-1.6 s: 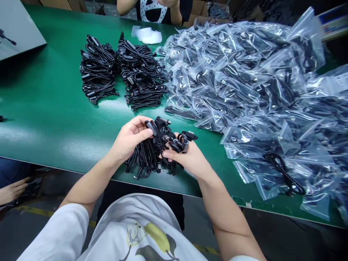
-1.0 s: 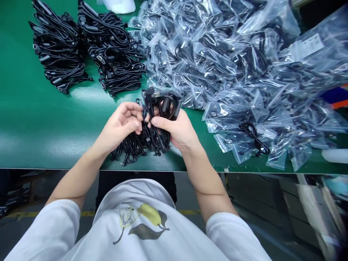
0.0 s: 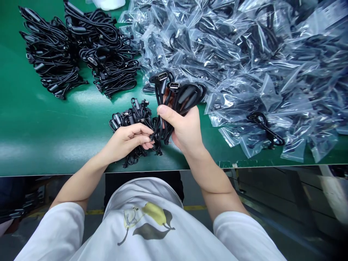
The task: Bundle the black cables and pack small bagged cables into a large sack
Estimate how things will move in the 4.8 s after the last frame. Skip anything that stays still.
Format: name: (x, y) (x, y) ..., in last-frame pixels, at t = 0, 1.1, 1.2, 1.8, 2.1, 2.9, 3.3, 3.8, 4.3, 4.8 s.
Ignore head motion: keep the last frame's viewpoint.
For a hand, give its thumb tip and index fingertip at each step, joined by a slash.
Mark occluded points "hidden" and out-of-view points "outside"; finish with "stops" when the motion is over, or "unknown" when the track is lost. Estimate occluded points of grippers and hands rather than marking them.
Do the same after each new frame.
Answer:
bunch of coiled black cables: (174, 103) (161, 122) (162, 121) (162, 121) (164, 120) (166, 113) (148, 129) (151, 126) stops
coiled black USB cable: hidden hidden hidden hidden (138, 123) (125, 142) (128, 136) (132, 133) stops
left hand: (153, 138)/(152, 137) (153, 154)/(148, 151) (153, 154)/(148, 151) (145, 143)/(144, 141) (134, 121)/(131, 112) (106, 115)/(112, 113) (107, 110)/(113, 103) (118, 116)/(120, 105) (119, 116)/(121, 107) (104, 107)/(117, 103)
right hand: (155, 103)/(161, 104) (141, 126)/(151, 122) (142, 127)/(149, 120) (142, 125)/(148, 117) (144, 124)/(147, 117) (157, 115)/(153, 106) (129, 141)/(135, 133) (135, 138)/(136, 132) (133, 138)/(135, 132) (131, 140)/(135, 129)

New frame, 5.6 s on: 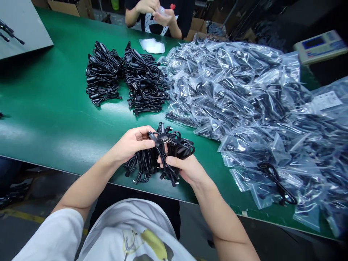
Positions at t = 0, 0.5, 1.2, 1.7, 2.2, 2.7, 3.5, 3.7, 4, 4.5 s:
bunch of coiled black cables: (181, 151) (180, 152) (211, 145) (215, 147) (220, 149) (209, 144) (96, 78) (99, 80) (93, 79) hidden
coiled black USB cable: (164, 155) (164, 156) (183, 141) (186, 142) (188, 142) (194, 142) (95, 83) (98, 86) hidden hidden
left hand: (158, 143)/(155, 139) (158, 139)/(153, 132) (174, 173)/(166, 165) (171, 168)/(168, 164) (169, 165)/(167, 161) (170, 165)/(167, 160) (160, 155)/(161, 153) (158, 153)/(160, 154) (160, 154)/(161, 151) (156, 137)/(156, 138)
right hand: (164, 158)/(164, 152) (163, 157)/(162, 149) (184, 145)/(186, 136) (189, 148)/(187, 140) (190, 151)/(188, 144) (192, 141)/(188, 135) (98, 87)/(91, 76) (97, 95)/(95, 75) (107, 97)/(99, 76) (165, 148)/(170, 143)

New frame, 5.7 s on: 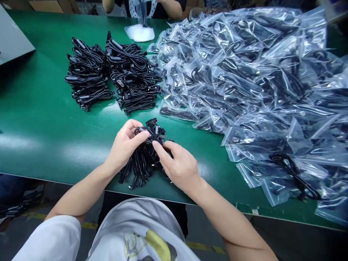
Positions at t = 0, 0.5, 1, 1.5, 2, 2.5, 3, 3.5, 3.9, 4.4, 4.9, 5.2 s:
coiled black USB cable: (155, 141) (152, 144) (159, 157) (162, 157) (196, 135) (197, 138) (219, 130) (171, 144) (164, 162) (171, 155) stops
coiled black USB cable: hidden hidden hidden hidden hidden hidden hidden hidden (148, 139) (154, 151) (160, 157) (160, 157)
left hand: (148, 131)/(143, 130) (150, 133)/(144, 121) (155, 139)/(151, 133) (158, 140)/(152, 129) (170, 160)/(166, 154) (170, 156)/(166, 153) (160, 142)/(158, 134) (147, 133)/(148, 126) (159, 144)/(150, 134) (157, 148)/(152, 139) (154, 140)/(147, 135) (154, 142)/(150, 130)
right hand: (164, 152)/(153, 143) (155, 157)/(153, 142) (158, 156)/(157, 150) (160, 159)/(159, 152) (183, 139)/(190, 129) (181, 143)/(189, 127) (190, 137)/(194, 134) (161, 149)/(168, 152) (160, 161)/(161, 163) (152, 164)/(156, 165) (160, 157)/(152, 161) (159, 159)/(154, 160)

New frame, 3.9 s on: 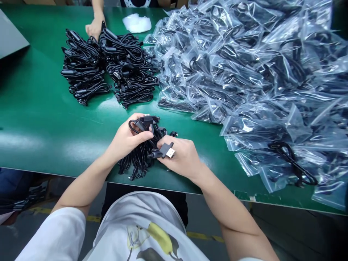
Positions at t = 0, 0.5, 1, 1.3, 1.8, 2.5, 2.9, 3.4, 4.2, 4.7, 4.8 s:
coiled black USB cable: (162, 152) (168, 144) (169, 142) (170, 142) (171, 143) (171, 145) (180, 137) (221, 127) (204, 127) (182, 132) (184, 130)
coiled black USB cable: (145, 129) (151, 140) (157, 146) (157, 145) (151, 138) (154, 153) (162, 140) (194, 125) (197, 126) (177, 134) (179, 132)
left hand: (155, 132)/(147, 124) (153, 135)/(149, 128) (150, 128)/(144, 125) (151, 130)/(146, 120) (151, 137)/(151, 118) (155, 136)/(157, 125) (154, 132)/(156, 121) (163, 146)/(160, 148) (153, 136)/(157, 137) (155, 137)/(159, 136) (156, 136)/(160, 134)
right hand: (158, 151)/(159, 153) (149, 152)/(153, 154) (157, 145)/(150, 150) (156, 146)/(151, 150) (153, 145)/(158, 142) (157, 140)/(152, 141) (163, 135)/(158, 132) (204, 115)/(199, 115) (177, 131)/(188, 127) (171, 140)/(179, 134) (175, 136)/(181, 131)

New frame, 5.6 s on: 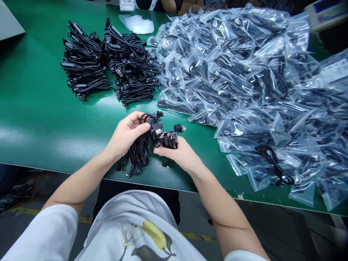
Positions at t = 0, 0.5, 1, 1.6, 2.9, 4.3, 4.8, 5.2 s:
coiled black USB cable: (172, 140) (171, 140) (173, 140) (175, 141) (206, 132) (82, 69) hidden hidden
coiled black USB cable: (166, 141) (165, 142) (166, 141) (168, 143) (193, 134) (83, 74) hidden hidden
coiled black USB cable: (152, 129) (151, 137) (155, 143) (156, 146) (185, 122) (84, 81) hidden hidden
left hand: (153, 124)/(148, 122) (155, 129)/(147, 123) (151, 124)/(148, 114) (149, 117)/(153, 117) (165, 143)/(168, 147) (123, 122)/(124, 129) (126, 125)/(123, 126) (127, 113)/(129, 116)
right hand: (151, 151)/(156, 146) (150, 149)/(154, 145) (153, 146)/(158, 144) (153, 148)/(160, 145) (177, 130)/(186, 131) (70, 71)/(70, 50) (144, 106)/(147, 110) (160, 131)/(158, 124)

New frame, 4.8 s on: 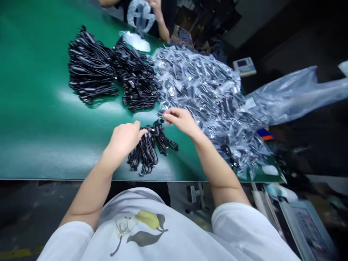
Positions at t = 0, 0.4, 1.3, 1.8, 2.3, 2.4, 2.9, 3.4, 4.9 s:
coiled black USB cable: (161, 136) (161, 136) (167, 139) (167, 133) (166, 135) (166, 137) (166, 136) (169, 140) (190, 129)
left hand: (146, 130)/(138, 130) (150, 120)/(147, 122) (173, 117)/(162, 124) (173, 118)/(161, 127) (175, 128)/(169, 128) (175, 129)/(171, 129) (175, 130)/(168, 126) (177, 129)/(171, 126) (181, 145)/(177, 144)
right hand: (163, 116)/(163, 118) (167, 136)/(164, 129) (176, 139)/(176, 135) (178, 141)/(177, 137) (171, 143)/(171, 131) (172, 140)/(169, 137) (171, 141)/(169, 142) (177, 138)/(171, 140) (207, 126)/(200, 127)

